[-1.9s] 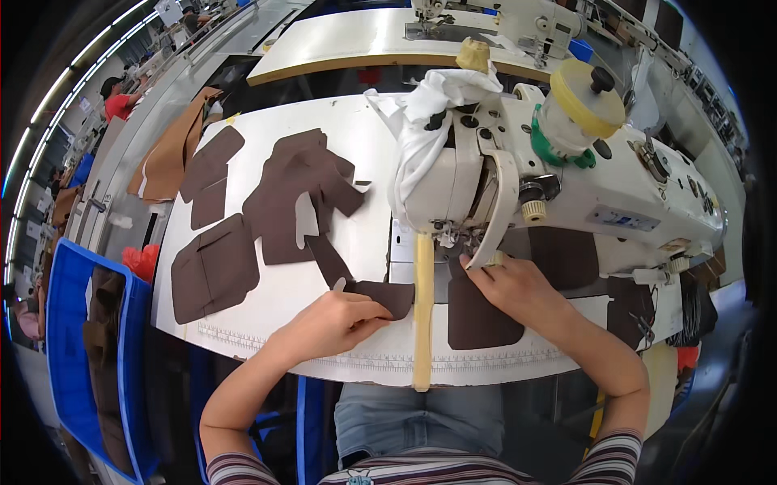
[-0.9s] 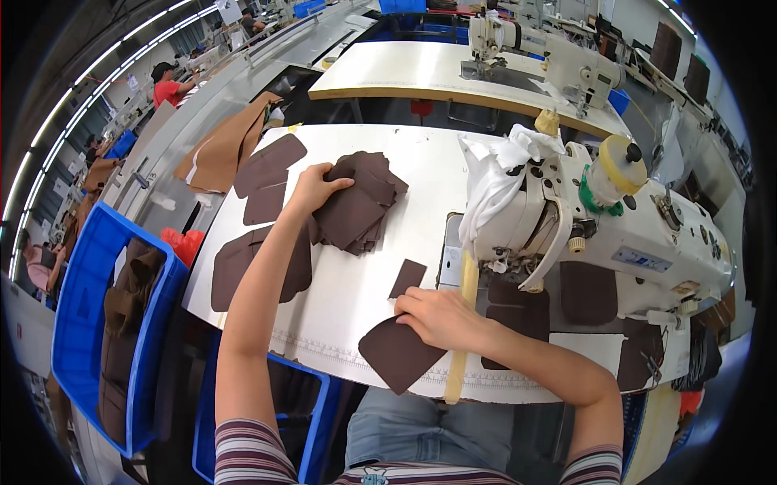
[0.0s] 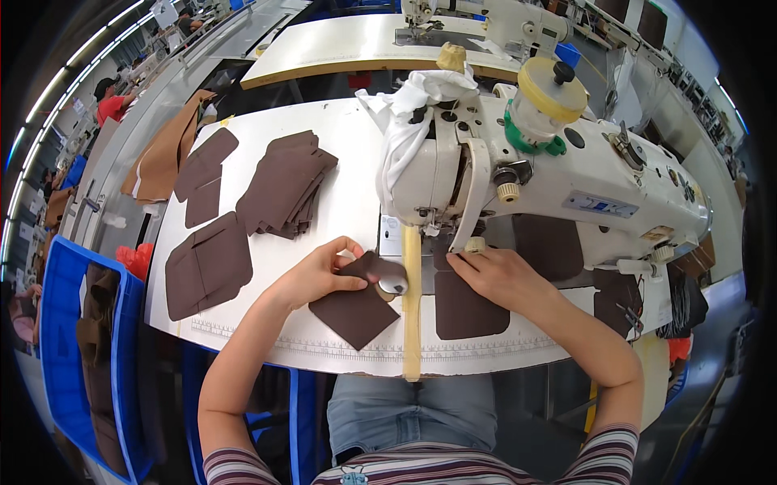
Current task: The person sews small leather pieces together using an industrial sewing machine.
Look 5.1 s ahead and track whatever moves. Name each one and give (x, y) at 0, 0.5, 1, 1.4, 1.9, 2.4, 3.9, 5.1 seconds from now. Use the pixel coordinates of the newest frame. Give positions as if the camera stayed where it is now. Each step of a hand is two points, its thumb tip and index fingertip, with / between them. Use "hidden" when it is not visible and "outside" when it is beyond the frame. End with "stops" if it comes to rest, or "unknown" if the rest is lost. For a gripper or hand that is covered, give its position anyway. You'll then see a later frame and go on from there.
notched brown leather piece: (357, 303) (371, 296) (371, 307) (373, 303) (381, 304) (383, 298) stops
left hand: (371, 284)/(366, 265) (358, 265)/(355, 247) (388, 278)/(398, 263) (385, 281)/(396, 269) (398, 275)/(416, 259) (400, 266)/(415, 252) (405, 262)/(416, 254) (408, 259)/(416, 252)
right hand: (470, 277)/(458, 257) (462, 268)/(445, 255) (452, 272)/(436, 256) (446, 263)/(434, 250) (446, 264)/(437, 251) stops

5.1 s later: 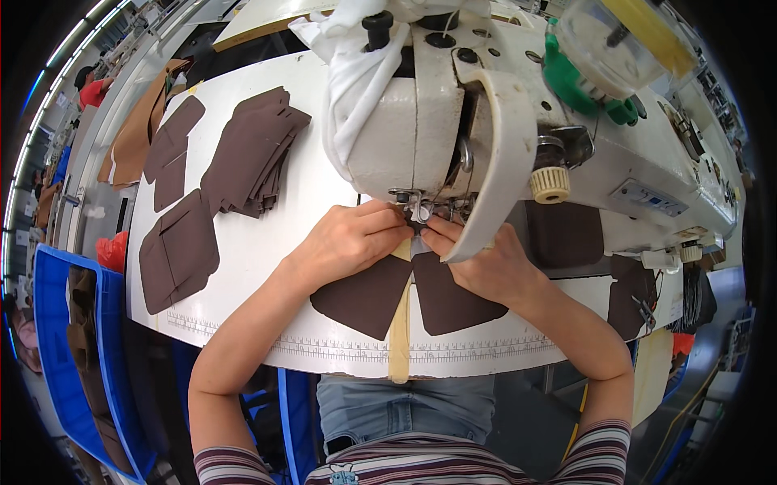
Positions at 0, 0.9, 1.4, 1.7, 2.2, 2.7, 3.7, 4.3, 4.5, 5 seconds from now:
notched brown leather piece: (364, 281) (369, 278) (373, 254) (363, 254) (359, 236) (370, 232) (374, 234) stops
rounded brown leather piece: (456, 286) (463, 278) (455, 264) (434, 262) (469, 245) (465, 242) (464, 245) (466, 242) (466, 236) (463, 235)
left hand: (396, 236)/(406, 228) (387, 232)/(407, 221) (373, 217)/(396, 208) (371, 214)/(363, 211) (360, 172)/(364, 139) (361, 269)/(399, 233) (389, 251)/(404, 224) (393, 246)/(405, 218) (393, 244)/(406, 214) (398, 279)/(406, 267)
right hand: (443, 245)/(437, 233) (444, 239)/(436, 231) (480, 301)/(448, 262) (458, 273)/(442, 247) (450, 260)/(447, 246) (450, 255)/(437, 228) (448, 246)/(436, 222) (448, 242)/(437, 220) (447, 239)/(436, 215) (440, 287)/(436, 273)

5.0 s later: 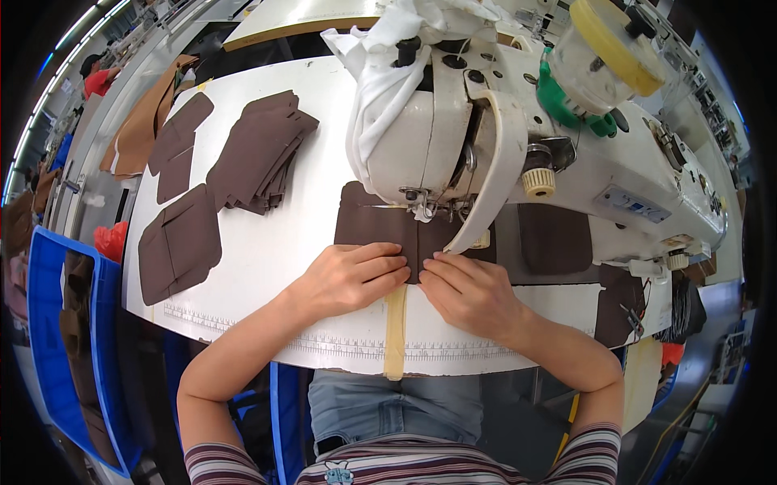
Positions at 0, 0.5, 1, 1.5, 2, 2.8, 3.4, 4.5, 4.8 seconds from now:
notched brown leather piece: (375, 233) (376, 231) (376, 216) (363, 180) (350, 182) (233, 224) (172, 252) stops
rounded brown leather piece: (458, 242) (459, 239) (459, 237) hidden hidden hidden (199, 228) stops
rounded brown leather piece: (555, 239) (555, 239) (555, 239) (555, 239) (555, 239) (555, 243) (520, 274) hidden hidden
left hand: (395, 280)/(403, 269) (395, 283)/(405, 275) (384, 270)/(397, 259) (385, 238)/(401, 231) (375, 227)/(398, 218) (348, 131)/(343, 106) (151, 224)/(131, 204) (319, 140)/(311, 132) (301, 128)/(278, 116)
right hand: (435, 289)/(432, 275) (433, 289)/(428, 277) (433, 270)/(426, 264) (437, 239)/(425, 227) (464, 276)/(453, 258) (559, 278)/(556, 252) (538, 291)/(524, 278) unknown

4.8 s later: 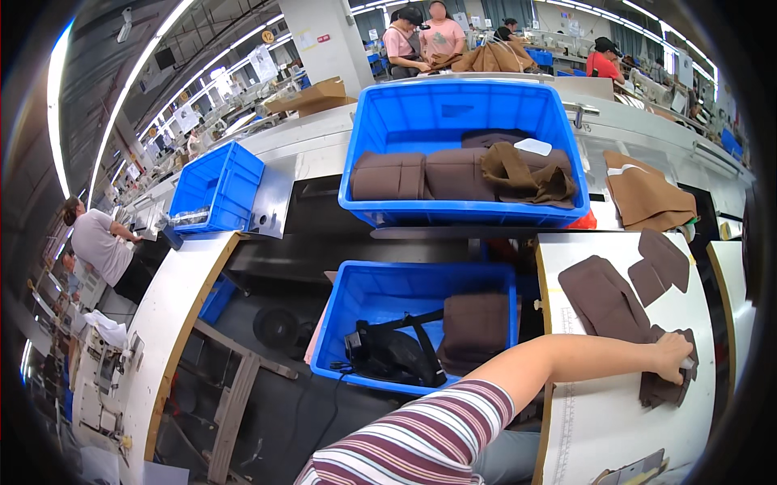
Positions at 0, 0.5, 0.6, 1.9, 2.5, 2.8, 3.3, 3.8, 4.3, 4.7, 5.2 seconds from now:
notched brown leather piece: (682, 361) (681, 437) (677, 438) (617, 449) (614, 452) (614, 455) (610, 456) (608, 455) (607, 456) (603, 459) (591, 472)
left hand: (675, 379)/(681, 353) (673, 429)/(674, 421) (638, 453)/(639, 445) (610, 479)/(611, 470) (607, 484)/(608, 474) outside/(603, 479) outside/(612, 482) outside outside outside/(617, 476) outside/(608, 484)

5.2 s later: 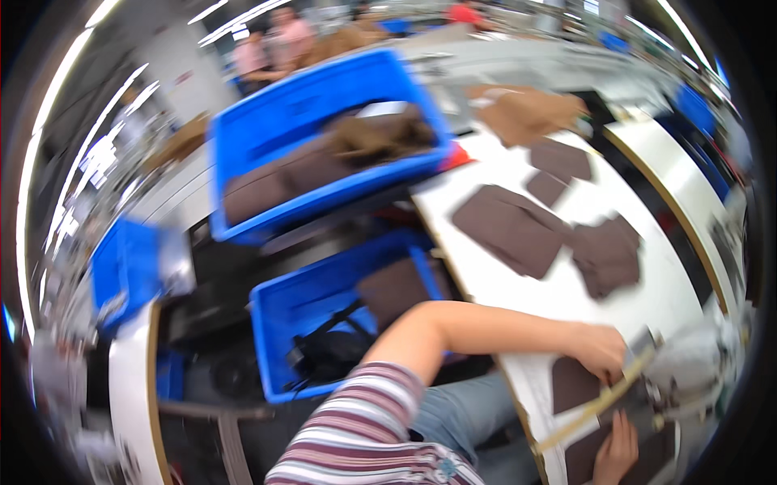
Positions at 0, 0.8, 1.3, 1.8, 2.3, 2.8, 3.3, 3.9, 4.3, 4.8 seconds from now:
rounded brown leather piece: (595, 458) (595, 433) stops
right hand: (613, 430)/(620, 413) (610, 410)/(615, 397) (613, 408)/(620, 400) (613, 410)/(620, 399) (613, 410)/(621, 401) (612, 408)/(619, 396) (609, 412)/(614, 407) (608, 414)/(613, 409) (608, 415)/(611, 412) (609, 412)/(614, 404)

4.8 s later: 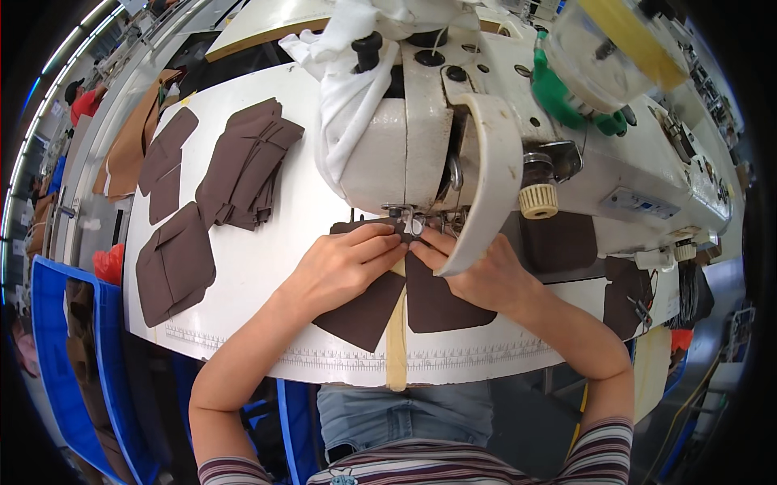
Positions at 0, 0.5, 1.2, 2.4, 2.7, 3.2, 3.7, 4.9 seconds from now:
rounded brown leather piece: (449, 289) (451, 285) (449, 268) (451, 251) (451, 245) (454, 248) (457, 250) (454, 239)
notched brown leather piece: (363, 296) (365, 291) (365, 272) (361, 249) (362, 237) (364, 239) stops
left hand: (381, 259)/(400, 243) (381, 255)/(402, 238) (370, 239)/(390, 221) (352, 297)/(381, 263) (372, 270)/(390, 244) (384, 256)/(395, 233) (389, 257)/(401, 231) (395, 288)/(403, 279)
right hand: (435, 257)/(428, 247) (435, 254)/(426, 243) (466, 304)/(440, 270) (439, 264)/(424, 241) (439, 260)/(423, 236) (438, 257)/(425, 238) (442, 257)/(429, 237) (432, 294)/(426, 283)

